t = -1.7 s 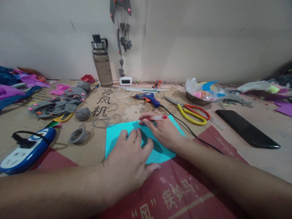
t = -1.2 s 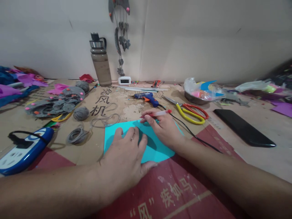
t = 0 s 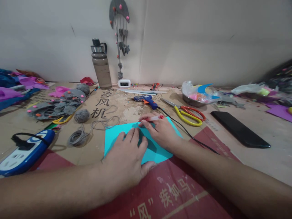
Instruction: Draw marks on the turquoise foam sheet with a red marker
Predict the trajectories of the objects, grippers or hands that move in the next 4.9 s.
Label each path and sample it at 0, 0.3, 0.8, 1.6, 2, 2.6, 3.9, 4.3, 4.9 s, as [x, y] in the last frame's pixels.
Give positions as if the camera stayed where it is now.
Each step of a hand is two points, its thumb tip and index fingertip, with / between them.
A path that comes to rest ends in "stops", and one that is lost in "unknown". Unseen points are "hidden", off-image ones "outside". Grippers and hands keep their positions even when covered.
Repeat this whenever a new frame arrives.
red marker pen: [151, 119] [156, 116] [159, 114] [152, 119] [152, 118] [151, 118] [147, 128] [148, 130] [149, 124]
turquoise foam sheet: [143, 142] [143, 143] [143, 142] [143, 142] [143, 142] [143, 142] [146, 150] stops
left hand: [154, 162]/[145, 139] [154, 161]/[144, 142] [154, 160]/[144, 142] [153, 158]/[143, 138] [153, 158]/[143, 140] [153, 159]/[142, 144] [154, 164]/[142, 146] stops
right hand: [142, 121]/[139, 123] [146, 116]/[141, 120] [149, 113]/[146, 114] [143, 120]/[139, 121] [143, 120]/[139, 121] [142, 117]/[138, 119] [139, 125]/[136, 127] [142, 127]/[134, 126] [140, 123]/[136, 125]

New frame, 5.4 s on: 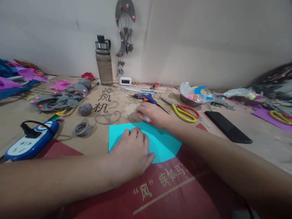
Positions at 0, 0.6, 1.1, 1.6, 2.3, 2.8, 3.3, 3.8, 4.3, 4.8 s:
red marker pen: [145, 117] [179, 105] [167, 116] [149, 116] [156, 115] [156, 116] [160, 114] stops
turquoise foam sheet: [146, 142] [147, 141] [146, 140] [142, 133] stops
left hand: [154, 153]/[143, 140] [154, 152]/[143, 139] [154, 151]/[144, 139] [148, 140]/[143, 129] [143, 136]/[142, 126] [134, 117]/[137, 117] [140, 127]/[140, 124] [130, 119]/[130, 121] [130, 122]/[130, 124] [138, 126]/[141, 122]
right hand: [141, 114]/[140, 117] [170, 96]/[164, 112] [151, 110]/[151, 114] [144, 110]/[144, 111] [147, 109]/[145, 111] [146, 109]/[144, 112] [149, 105]/[148, 108] stops

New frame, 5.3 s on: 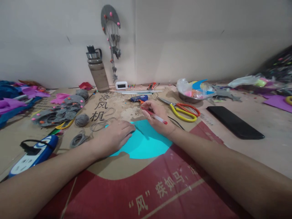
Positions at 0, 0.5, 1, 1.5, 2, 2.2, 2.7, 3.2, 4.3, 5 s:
red marker pen: [156, 117] [155, 117] [151, 123] [151, 120] [150, 120] [151, 121] [157, 112] [150, 121] [153, 114] [150, 120]
left hand: [133, 134]/[136, 130] [132, 135]/[136, 131] [131, 135]/[135, 131] [132, 135]/[136, 131] [132, 134]/[135, 132] [132, 135]/[135, 131] [132, 135]/[136, 133] [132, 135]/[136, 133] [133, 135]/[136, 129] [127, 127]/[129, 127]
right hand: [143, 111]/[143, 107] [141, 115]/[140, 112] [137, 123]/[137, 120] [138, 119]/[139, 118] [138, 121]/[138, 119] [138, 120]/[138, 119] [143, 109]/[144, 108] [138, 120]/[138, 119] [140, 113]/[141, 112] [137, 121]/[137, 120]

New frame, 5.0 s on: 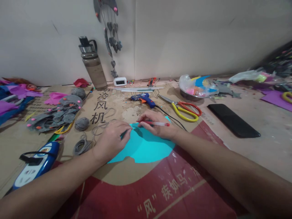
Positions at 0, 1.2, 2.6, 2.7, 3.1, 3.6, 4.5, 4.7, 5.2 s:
red marker pen: [154, 123] [157, 112] [151, 115] stops
left hand: [131, 131]/[132, 131] [137, 140]/[141, 135] stops
right hand: [140, 124]/[140, 123] [145, 113]/[145, 113] [140, 121]/[142, 122] [141, 121]/[142, 123] [140, 122]/[142, 123] [141, 122]/[141, 123] [141, 122]/[143, 123] stops

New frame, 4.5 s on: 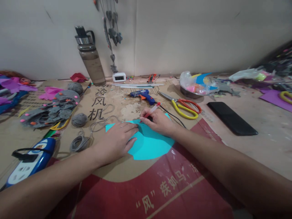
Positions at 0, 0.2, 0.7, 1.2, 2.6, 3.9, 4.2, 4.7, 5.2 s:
red marker pen: [151, 111] [151, 111] [151, 112] [151, 113] [149, 114] [149, 116] [149, 116] [148, 117] [155, 109]
left hand: [137, 139]/[140, 130] [137, 139]/[140, 130] [137, 139]/[140, 130] [137, 139]/[140, 130] [135, 140]/[138, 134] [122, 135]/[131, 133] [122, 135]/[131, 134] [122, 135]/[130, 134] [126, 135]/[137, 131]
right hand: [141, 119]/[142, 120] [141, 119]/[143, 121] [141, 120]/[143, 122] [141, 121]/[143, 123] [140, 124]/[142, 125] [139, 124]/[141, 125] [138, 125]/[141, 126] [137, 126]/[140, 127] [143, 115]/[146, 118]

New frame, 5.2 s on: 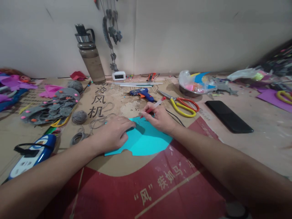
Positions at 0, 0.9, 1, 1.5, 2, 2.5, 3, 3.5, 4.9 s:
red marker pen: [153, 107] [149, 110] [149, 110] [148, 110] [147, 110] [146, 108] [145, 107] [144, 108] [146, 118]
right hand: [142, 112]/[145, 115] [138, 116]/[140, 117] [138, 116]/[140, 118] [138, 116]/[139, 117] [136, 116]/[139, 117] [137, 115]/[138, 116] [136, 114]/[138, 116] [135, 115]/[137, 116] [137, 120]/[137, 117]

